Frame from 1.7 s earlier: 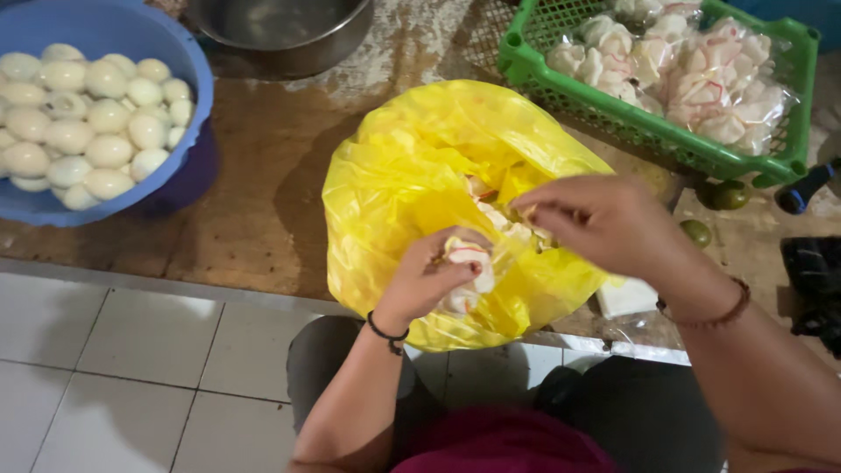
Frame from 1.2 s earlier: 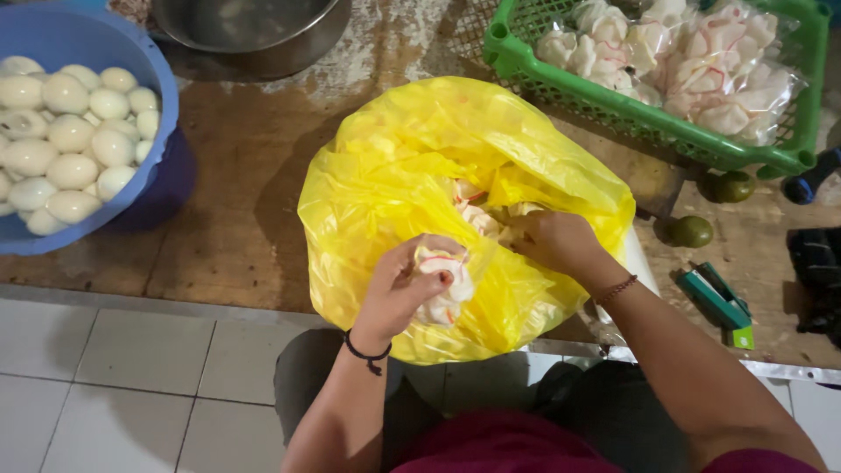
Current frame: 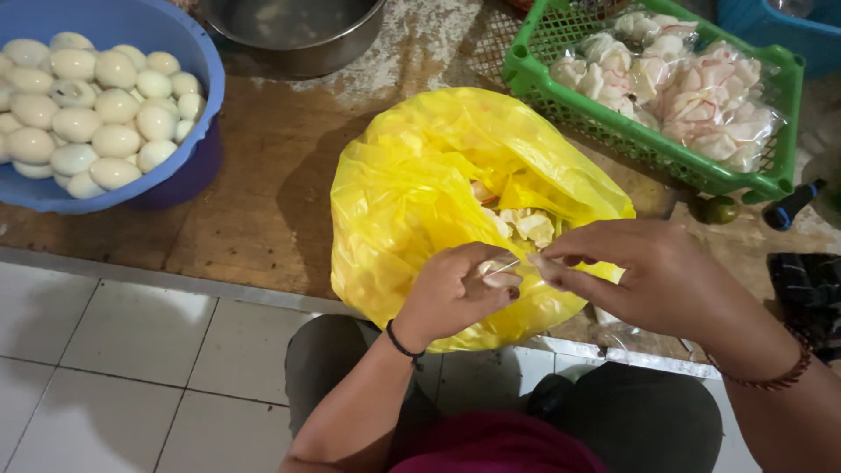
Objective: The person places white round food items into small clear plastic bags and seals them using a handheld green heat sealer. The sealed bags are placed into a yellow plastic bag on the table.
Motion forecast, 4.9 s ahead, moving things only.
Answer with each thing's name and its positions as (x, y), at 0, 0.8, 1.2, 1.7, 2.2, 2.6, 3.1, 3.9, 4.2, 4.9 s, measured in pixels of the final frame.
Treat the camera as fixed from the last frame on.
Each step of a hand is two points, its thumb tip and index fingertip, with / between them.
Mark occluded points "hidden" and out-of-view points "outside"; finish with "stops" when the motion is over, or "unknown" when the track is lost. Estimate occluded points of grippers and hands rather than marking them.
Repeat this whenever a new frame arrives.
white round cracker: (537, 261) (537, 267) (539, 268) (525, 274) (534, 278) (555, 232) (565, 242) (546, 255) (540, 257) (544, 266)
left hand: (510, 297)/(508, 261) (523, 299)/(514, 264) (524, 302)/(519, 268) (512, 303)/(512, 260) (503, 299)/(507, 263) (500, 299)/(511, 265) (509, 293)/(519, 240) (511, 300)/(524, 241) (515, 308)/(522, 248) (510, 304)/(529, 242)
right hand: (559, 274)/(546, 250) (542, 274)/(561, 261) (548, 286)/(567, 278) (541, 300)/(540, 273) (554, 289)/(521, 255) (573, 243)/(577, 229) (584, 262)/(588, 217) (563, 277)/(556, 246) (552, 279)/(548, 242) (562, 278)/(559, 253)

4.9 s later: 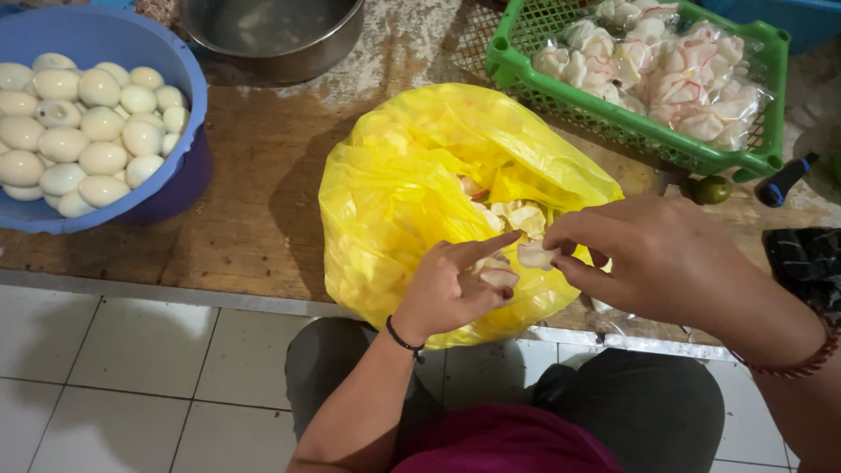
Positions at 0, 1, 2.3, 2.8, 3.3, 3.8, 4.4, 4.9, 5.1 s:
small clear bag of crackers: (495, 277) (489, 274) (504, 269) (517, 288) (528, 297) (528, 308) (526, 330) stops
left hand: (505, 296)/(521, 234) (493, 285)/(501, 248) (519, 262)/(514, 236) (502, 256)/(506, 241) (509, 267)/(510, 262) (513, 283)/(507, 271) (541, 305)/(541, 297) (541, 309)/(539, 293) (542, 312)/(540, 296)
right hand: (555, 267)/(550, 242) (540, 283)/(513, 275) (548, 246)/(555, 237) (559, 262)/(565, 262) (561, 293)/(568, 275) (562, 303)/(569, 303) (564, 314)/(570, 312) (577, 319)/(590, 283) (575, 318)/(573, 292)

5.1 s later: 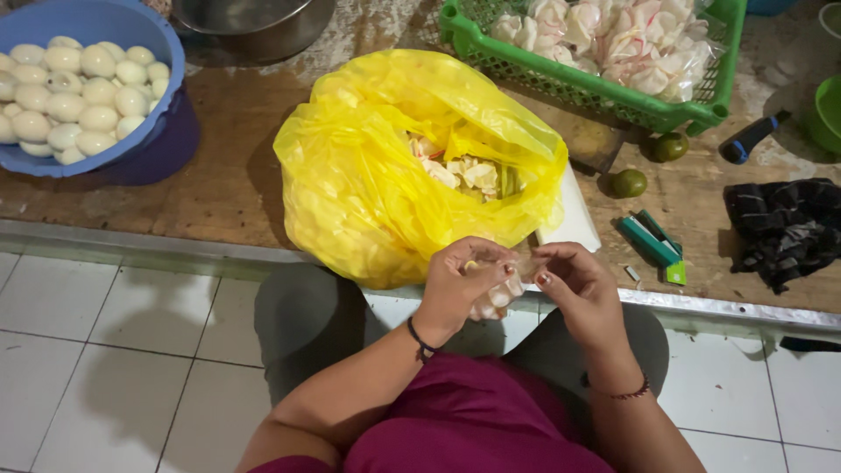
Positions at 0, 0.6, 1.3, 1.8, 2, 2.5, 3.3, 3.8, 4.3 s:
small clear bag of crackers: (498, 292) (515, 292) (539, 317) (541, 324) (541, 325) (530, 333) (532, 342) (535, 353) (534, 370)
left hand: (505, 270)/(505, 255) (507, 281)/(515, 270) (508, 285)/(519, 280) (516, 288)/(524, 281) (524, 285)/(529, 280) (540, 301)/(548, 294) (545, 311)/(552, 304) (530, 314)/(539, 306) (530, 330)/(535, 325)
right hand: (541, 278)/(539, 254) (551, 281)/(548, 275) (580, 291)/(576, 293) (587, 306)/(584, 308) (589, 308)/(586, 311) (570, 309)/(569, 310) (564, 318)/(557, 299) (571, 329)/(564, 315) (577, 347)/(570, 334)

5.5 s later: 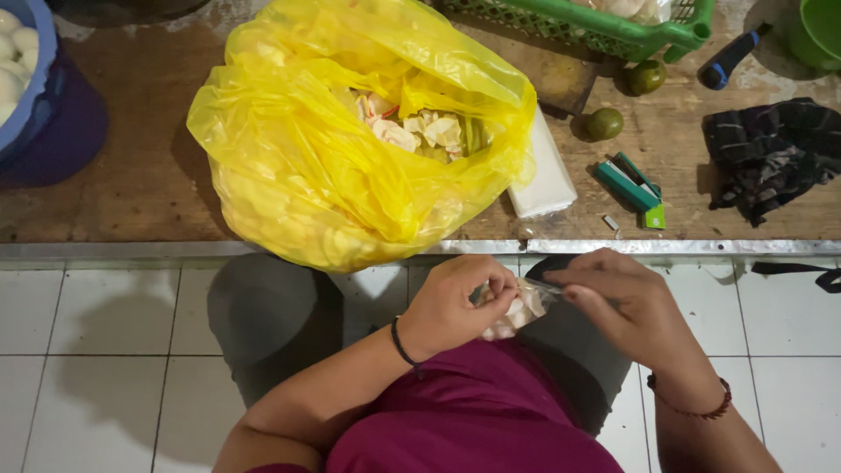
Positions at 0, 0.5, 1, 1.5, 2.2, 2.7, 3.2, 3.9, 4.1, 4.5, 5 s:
small clear bag of crackers: (514, 310) (510, 307) (507, 309) (493, 303) (492, 316) (504, 319) (502, 309) (502, 305) (501, 301) (504, 296) (496, 289)
left hand: (512, 294)/(504, 288) (509, 293)/(500, 286) (522, 297)/(523, 293) (502, 276)/(504, 272) (505, 271)/(508, 268) (513, 271)/(520, 267) (514, 275)/(519, 271) (511, 276)/(513, 270) (510, 273)/(512, 267) (504, 270)/(512, 264) (502, 262)/(502, 255)
right hand: (574, 293)/(558, 274) (546, 302)/(545, 292) (544, 296)/(545, 289) (560, 285)/(557, 275) (540, 281)/(537, 268) (544, 288)/(554, 287) (544, 290)/(544, 271) (540, 281)/(536, 266) (534, 274)/(530, 256) (535, 272)/(533, 261) (578, 216)/(581, 187)

